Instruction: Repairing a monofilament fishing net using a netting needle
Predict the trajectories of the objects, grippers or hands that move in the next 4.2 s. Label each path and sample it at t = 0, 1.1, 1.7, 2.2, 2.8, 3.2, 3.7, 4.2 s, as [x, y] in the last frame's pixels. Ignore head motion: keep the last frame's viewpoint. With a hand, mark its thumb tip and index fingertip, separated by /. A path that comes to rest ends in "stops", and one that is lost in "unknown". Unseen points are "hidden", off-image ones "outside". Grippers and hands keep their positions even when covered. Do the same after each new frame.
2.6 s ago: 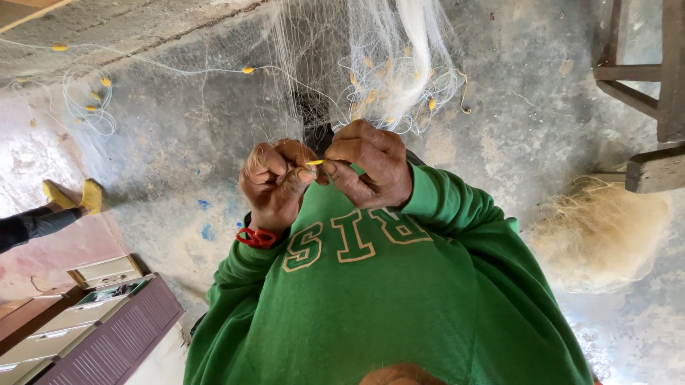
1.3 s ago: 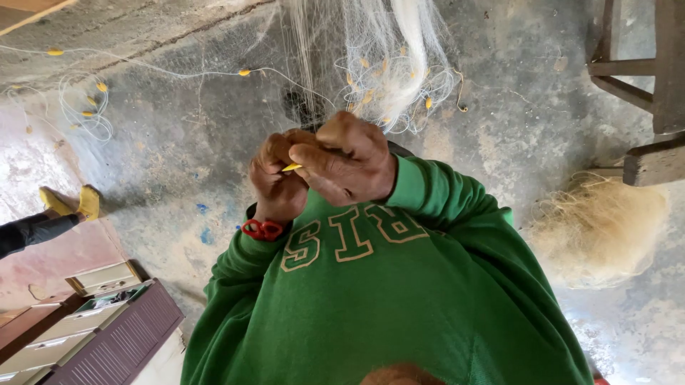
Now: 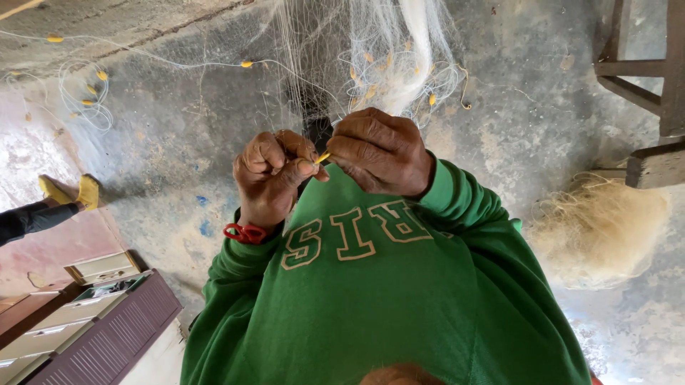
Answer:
yellow netting needle: [326, 155] [356, 218] [351, 161] [337, 158] [337, 161] [337, 180] [348, 145] [333, 149]
left hand: [314, 164]/[285, 177] [315, 160]/[282, 164] [317, 163]/[289, 177] [319, 169]/[291, 180] [327, 168]/[297, 178] [331, 155]/[296, 170] [311, 161]/[283, 163] [308, 167]/[280, 173]
right hand: [335, 153]/[326, 151] [356, 223]/[341, 228] [355, 163]/[335, 154] [331, 159]/[322, 154] [334, 162]/[326, 157] [323, 191]/[341, 186] [345, 143]/[337, 138] [338, 143]/[333, 140]

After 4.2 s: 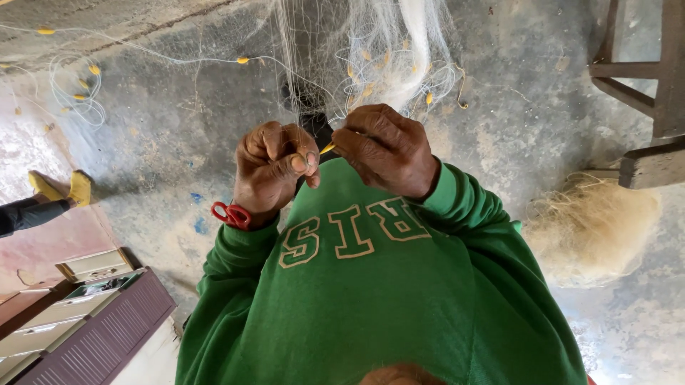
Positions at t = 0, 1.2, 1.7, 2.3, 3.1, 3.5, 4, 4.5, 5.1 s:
yellow netting needle: [333, 145] [338, 197] [321, 239] [328, 161] [357, 199] [334, 146] [332, 150] [352, 172] [335, 234]
left hand: [307, 164]/[279, 169] [316, 157]/[286, 168] [310, 155]/[278, 159] [317, 168]/[289, 183] [318, 145]/[287, 156] [304, 154]/[277, 158] [318, 152]/[290, 156] [323, 150]/[291, 154] [304, 148]/[277, 150]
right hand: [338, 139]/[333, 137] [337, 207]/[330, 223] [329, 229]/[310, 243] [336, 160]/[328, 154] [345, 227]/[347, 229] [338, 142]/[334, 139] [337, 146]/[334, 144] [349, 171]/[345, 171] [344, 216]/[319, 236]

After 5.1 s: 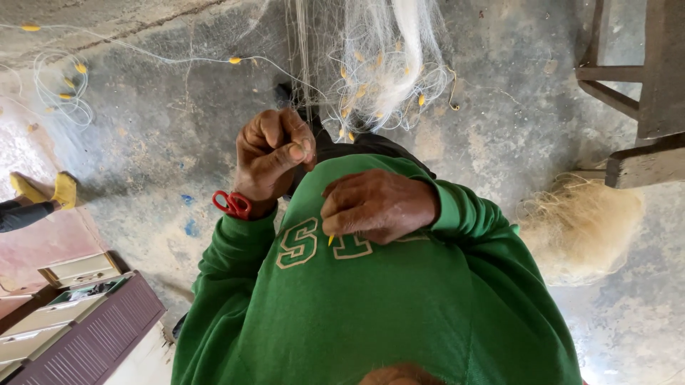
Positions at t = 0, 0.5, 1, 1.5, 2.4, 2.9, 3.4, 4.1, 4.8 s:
yellow netting needle: [333, 235] [315, 269] [314, 176] [302, 204] [405, 128] [338, 174] [335, 175] [288, 192] [290, 223]
white monofilament fishing net: [358, 60] [349, 69] [344, 79] [350, 84] [335, 86] [329, 74] [351, 66] [280, 52] [295, 90]
left hand: [302, 150]/[274, 151] [315, 164]/[283, 169] [300, 188]/[270, 175] [311, 193]/[290, 177] [286, 195]/[262, 190] [224, 186]/[209, 164] [282, 193]/[272, 173] [169, 167]/[168, 143] [197, 183]/[165, 161]
right hand: [342, 217]/[318, 237] [320, 263]/[305, 265] [323, 177]/[318, 172] [298, 196]/[296, 210] [419, 123]/[413, 119] [338, 178]/[339, 181] [330, 177]/[336, 179] [293, 190]/[281, 185] [290, 225]/[288, 219]

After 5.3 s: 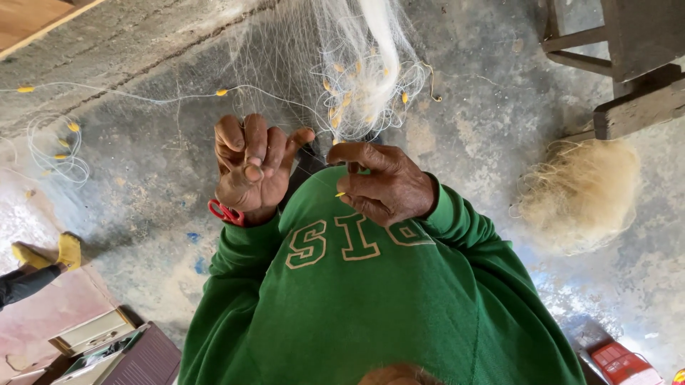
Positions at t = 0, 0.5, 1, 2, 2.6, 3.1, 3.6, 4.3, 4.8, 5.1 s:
yellow netting needle: [342, 194] [341, 191] [350, 188] [331, 128] [308, 152] [335, 232] [300, 300] [312, 151] [319, 194] [320, 202]
white monofilament fishing net: [340, 64] [333, 62] [333, 57] [338, 43] [341, 38] [348, 47] [356, 56] [351, 62] [358, 58] [355, 56]
left hand: [258, 170]/[233, 155] [256, 174]/[234, 158] [270, 164]/[239, 157] [290, 184]/[264, 187] [304, 173]/[278, 170] [308, 146]/[280, 140] [303, 143]/[266, 140] [288, 181]/[252, 170] [303, 168]/[270, 159] [286, 153]/[258, 150]
right hand: [343, 196]/[343, 193] [340, 191]/[346, 191] [328, 205]/[319, 210] [342, 121]/[333, 125] [308, 155]/[295, 148] [342, 219]/[327, 238] [303, 288]/[294, 305] [315, 156]/[314, 149] [320, 192]/[310, 186] [324, 199]/[314, 192]

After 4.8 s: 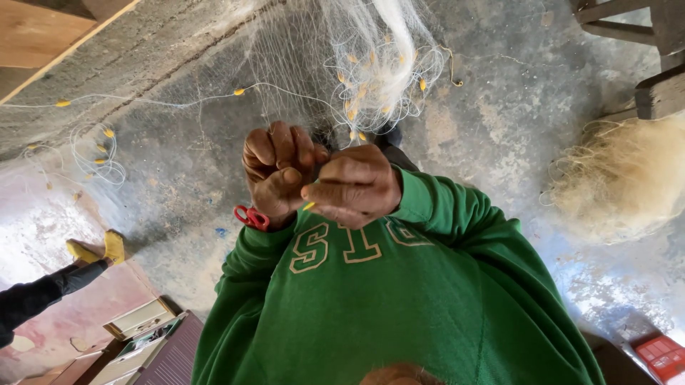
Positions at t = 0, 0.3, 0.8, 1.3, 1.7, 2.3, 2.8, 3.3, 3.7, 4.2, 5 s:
yellow netting needle: [312, 204] [315, 211] [383, 283] [351, 176] [349, 201] [377, 195] [313, 224] [307, 170] [301, 163] [297, 176] [315, 331]
white monofilament fishing net: [349, 62] [346, 60] [341, 56] [336, 62] [336, 69] [330, 67] [338, 73] [334, 77] [331, 75] [344, 70] [347, 79]
left hand: [299, 176]/[268, 168] [282, 162]/[256, 160] [277, 150]/[248, 155] [282, 159]/[247, 166] [272, 179]/[249, 175] [296, 183]/[265, 183] [306, 174]/[275, 182] [269, 166]/[273, 174] [268, 169]/[273, 178] [283, 155]/[291, 164] [287, 147]/[269, 141]
right hand: [314, 202]/[303, 196] [319, 208]/[309, 201] [372, 274]/[361, 279] [339, 181]/[334, 175] [335, 199]/[318, 191] [392, 218]/[338, 192] [317, 223]/[290, 216] [328, 161]/[314, 161] [314, 160]/[304, 159] [296, 176]/[278, 166] [316, 329]/[313, 333]

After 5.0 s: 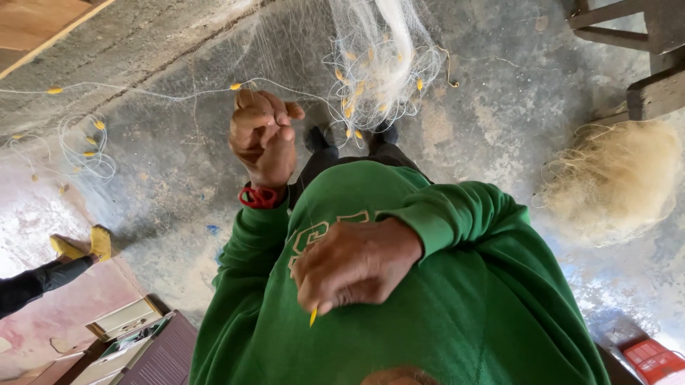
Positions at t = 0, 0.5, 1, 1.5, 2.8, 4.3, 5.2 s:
yellow netting needle: [315, 310] [303, 186] [299, 154] [295, 167] [347, 303] [339, 192] [350, 178]
white monofilament fishing net: [351, 59] [339, 68] [332, 60] [338, 57] [341, 60] [342, 47] [345, 29]
left hand: [289, 127]/[271, 119] [241, 156]/[252, 156] [272, 172]/[271, 161] [270, 157]/[279, 151] [260, 139]/[257, 131] [159, 197]/[156, 175] [278, 107]/[256, 90]
right hand: [315, 308]/[312, 311] [304, 175]/[321, 184] [310, 144]/[301, 154] [294, 175]/[273, 165] [343, 300]/[342, 307] [339, 196]/[335, 195] [348, 176]/[347, 181]

